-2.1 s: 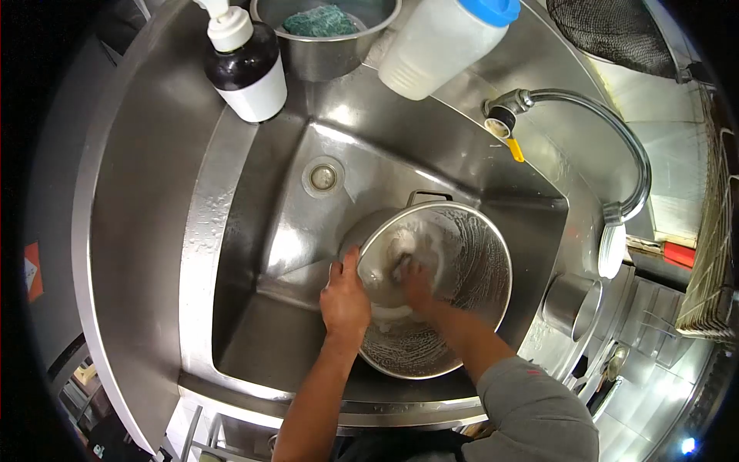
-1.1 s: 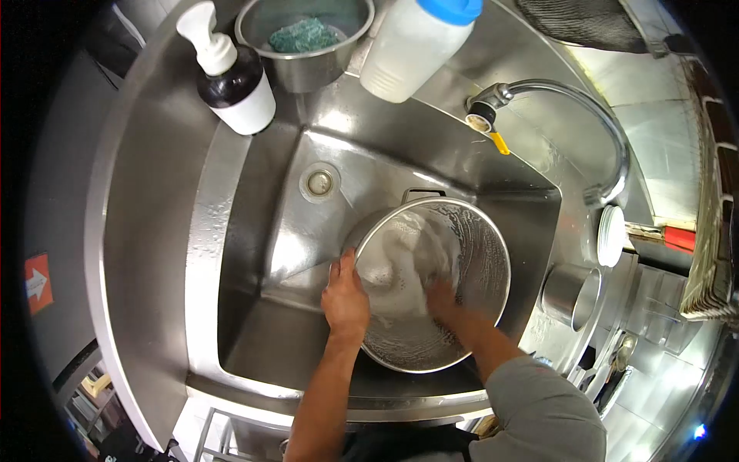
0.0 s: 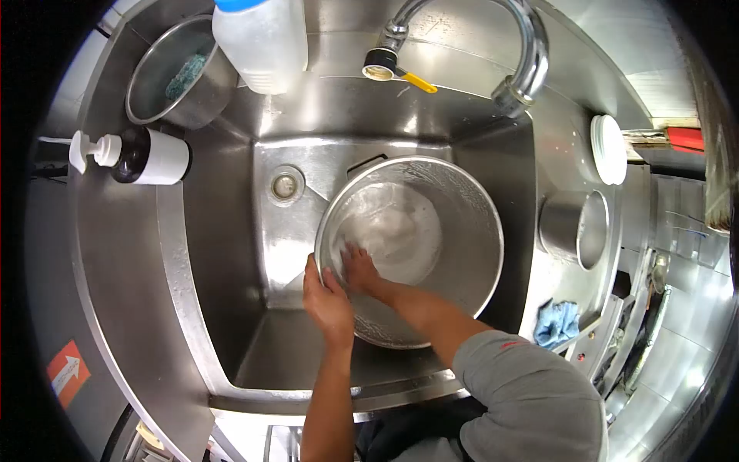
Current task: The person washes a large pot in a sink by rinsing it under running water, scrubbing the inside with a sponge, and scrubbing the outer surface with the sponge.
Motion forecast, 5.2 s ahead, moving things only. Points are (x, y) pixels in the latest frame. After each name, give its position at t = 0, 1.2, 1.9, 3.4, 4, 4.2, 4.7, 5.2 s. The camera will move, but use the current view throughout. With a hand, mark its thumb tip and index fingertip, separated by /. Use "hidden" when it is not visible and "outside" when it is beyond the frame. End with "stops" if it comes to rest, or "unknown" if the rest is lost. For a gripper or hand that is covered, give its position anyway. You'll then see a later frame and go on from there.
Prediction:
large steel pot: (409, 249) (391, 271) (390, 267) (399, 262) (394, 262) (399, 268) (373, 268) (365, 264)
pale blue sponge: (348, 251) (467, 277) (414, 290) (380, 304) (404, 316) (455, 311) (366, 344) (356, 197)
left hand: (323, 270)/(310, 255) (310, 285)/(296, 264) (309, 277)/(297, 259) (320, 271)/(310, 256) (320, 218)/(320, 190) (324, 291)/(310, 265) (288, 226)/(284, 202) (280, 268)/(268, 243)
right hand: (344, 267)/(343, 250) (461, 307)/(444, 287) (411, 302)/(396, 287) (370, 303)/(377, 289) (420, 331)/(411, 307) (467, 321)/(449, 306) (380, 356)/(365, 335) (359, 216)/(349, 203)

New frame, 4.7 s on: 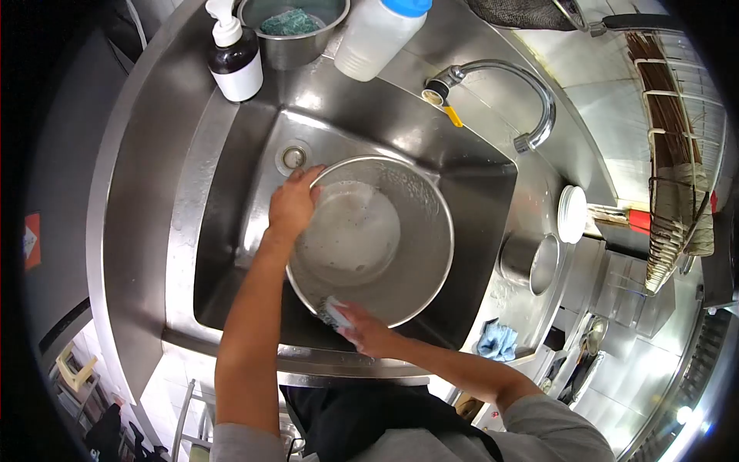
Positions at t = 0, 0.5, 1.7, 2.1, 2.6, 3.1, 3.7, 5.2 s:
large steel pot: (369, 243) (363, 238) (372, 248) (372, 250) (381, 252) (383, 246) (386, 253) (382, 244)
pale blue sponge: (336, 314) (354, 189) (432, 204) (372, 314) (374, 325) (362, 201) (365, 288) (447, 206)
left hand: (310, 184)/(315, 163) (288, 219)/(285, 193) (300, 212)/(307, 182) (299, 222)/(307, 194) (303, 232)/(308, 202) (311, 224)/(316, 199) (310, 225)/(312, 201) (315, 207)/(306, 192)
right hand: (347, 328)/(337, 306) (352, 206)/(346, 193) (438, 236)/(425, 218) (381, 330)/(374, 309) (386, 336)/(367, 322) (353, 216)/(353, 201) (372, 301)/(360, 280) (445, 219)/(455, 201)

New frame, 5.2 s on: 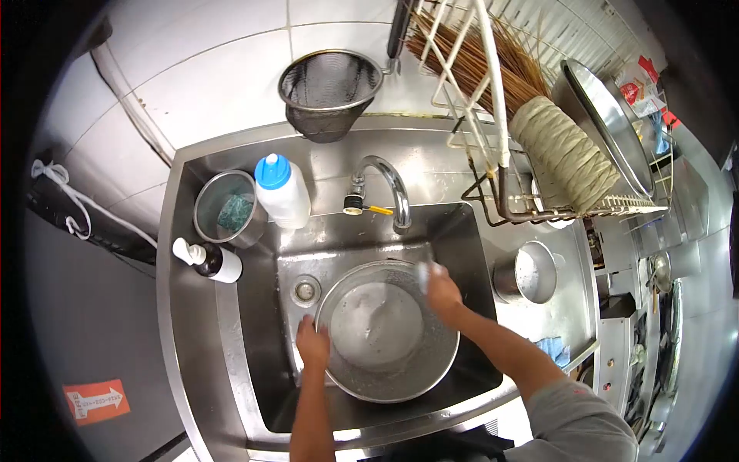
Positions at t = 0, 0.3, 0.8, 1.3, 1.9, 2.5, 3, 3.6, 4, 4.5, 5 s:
pale blue sponge: (425, 275) (375, 261) (393, 269) (449, 327) (439, 296) (397, 266) (438, 393) (396, 315) (365, 311) (317, 303) (464, 343)
left hand: (323, 326)/(312, 318) (318, 312)/(312, 308) (323, 308)/(314, 300) (314, 354)/(305, 356) (309, 332)/(300, 332) (313, 330)/(306, 332) (341, 364)/(333, 367) (332, 356)/(328, 359) (332, 352)/(331, 360) (322, 327)/(315, 327) (346, 372)/(343, 380)
right hand: (429, 286)/(429, 267) (389, 269)/(381, 252) (401, 277)/(396, 263) (442, 334)/(458, 323) (432, 305)/(452, 291) (406, 275)/(409, 261) (426, 386)/(433, 391) (407, 327)/(396, 308) (358, 349)/(358, 340) (332, 312)/(309, 303) (448, 346)/(454, 361)

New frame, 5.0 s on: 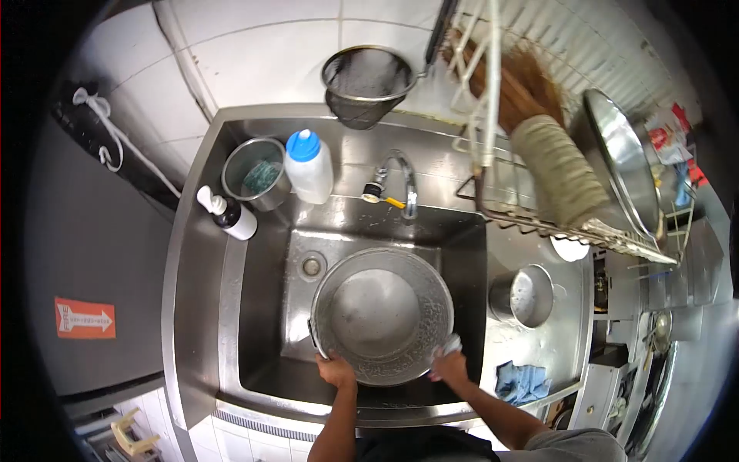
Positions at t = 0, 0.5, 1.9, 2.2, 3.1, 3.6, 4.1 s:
large steel pot: (382, 316) (386, 317) (409, 314) (405, 312) (394, 308) (379, 311) (383, 310)
pale blue sponge: (448, 349) (414, 382) (533, 287) (529, 288) (516, 277) (490, 301) (366, 253)
left hand: (330, 350)/(325, 357) (320, 326)/(315, 324) (412, 368)/(414, 366) (404, 368)/(408, 366) (411, 305)/(403, 302) (357, 341)/(340, 331) (327, 303)/(323, 310)
right hand: (433, 348)/(435, 365) (412, 368)/(410, 371) (526, 294)/(539, 281) (521, 297)/(534, 283) (504, 299)/(506, 295) (483, 314)/(497, 282) (353, 270)/(368, 253)

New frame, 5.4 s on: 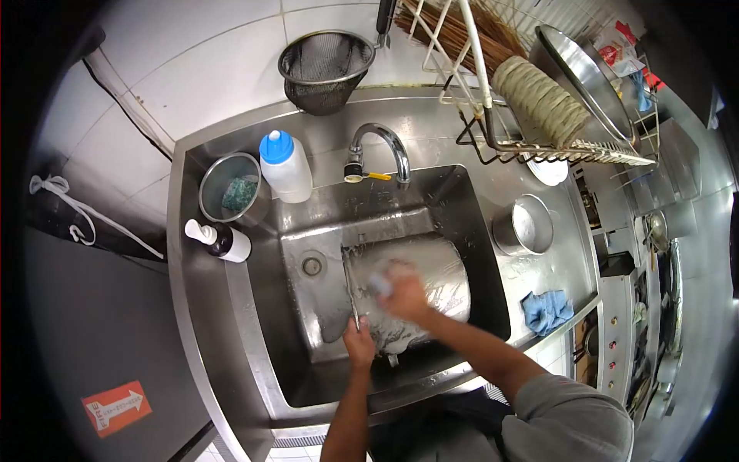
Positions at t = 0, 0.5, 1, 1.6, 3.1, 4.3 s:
large steel pot: (406, 291) (409, 285) (408, 281) (403, 273) (389, 268) (399, 267)
pale blue sponge: (382, 284) (374, 302) (367, 304) (389, 265) (442, 253) (414, 257)
left hand: (363, 316)/(363, 322) (376, 318)/(374, 316) (341, 306)/(359, 295) (361, 293)/(360, 287) (353, 295)/(335, 293) (348, 238)/(327, 230)
right hand: (378, 293)/(378, 270) (378, 317)/(364, 298) (377, 322)/(362, 301) (387, 273)/(389, 249) (437, 259)/(446, 242) (412, 266)/(415, 245)

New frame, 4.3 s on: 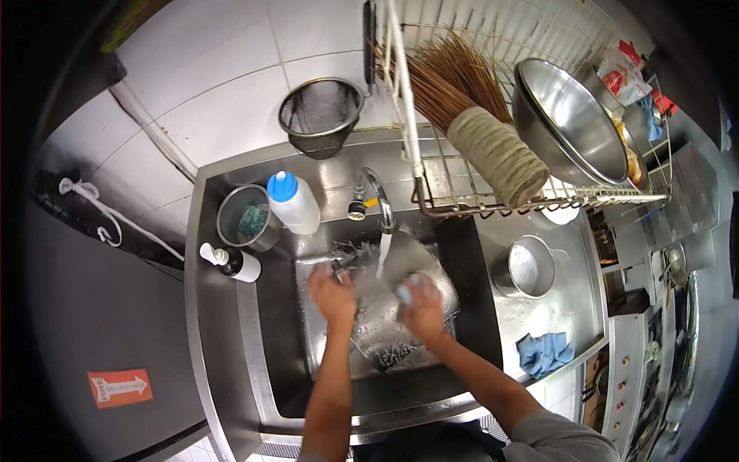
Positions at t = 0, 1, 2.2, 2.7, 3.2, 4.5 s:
large steel pot: (390, 303) (403, 305) (371, 304) (367, 301) (379, 303) (394, 295)
pale blue sponge: (406, 293) (466, 296) (422, 298) (348, 319) (405, 242) (400, 305)
left hand: (345, 272)/(327, 262) (364, 226)/(371, 223) (324, 307)/(334, 311) (333, 318)/(342, 318) (348, 317)/(347, 320) (352, 306)/(351, 308)
right hand: (405, 302)/(408, 282) (463, 304)/(473, 285) (424, 307)/(420, 290) (351, 325)/(340, 317) (400, 254)/(405, 241) (403, 324)/(395, 304)

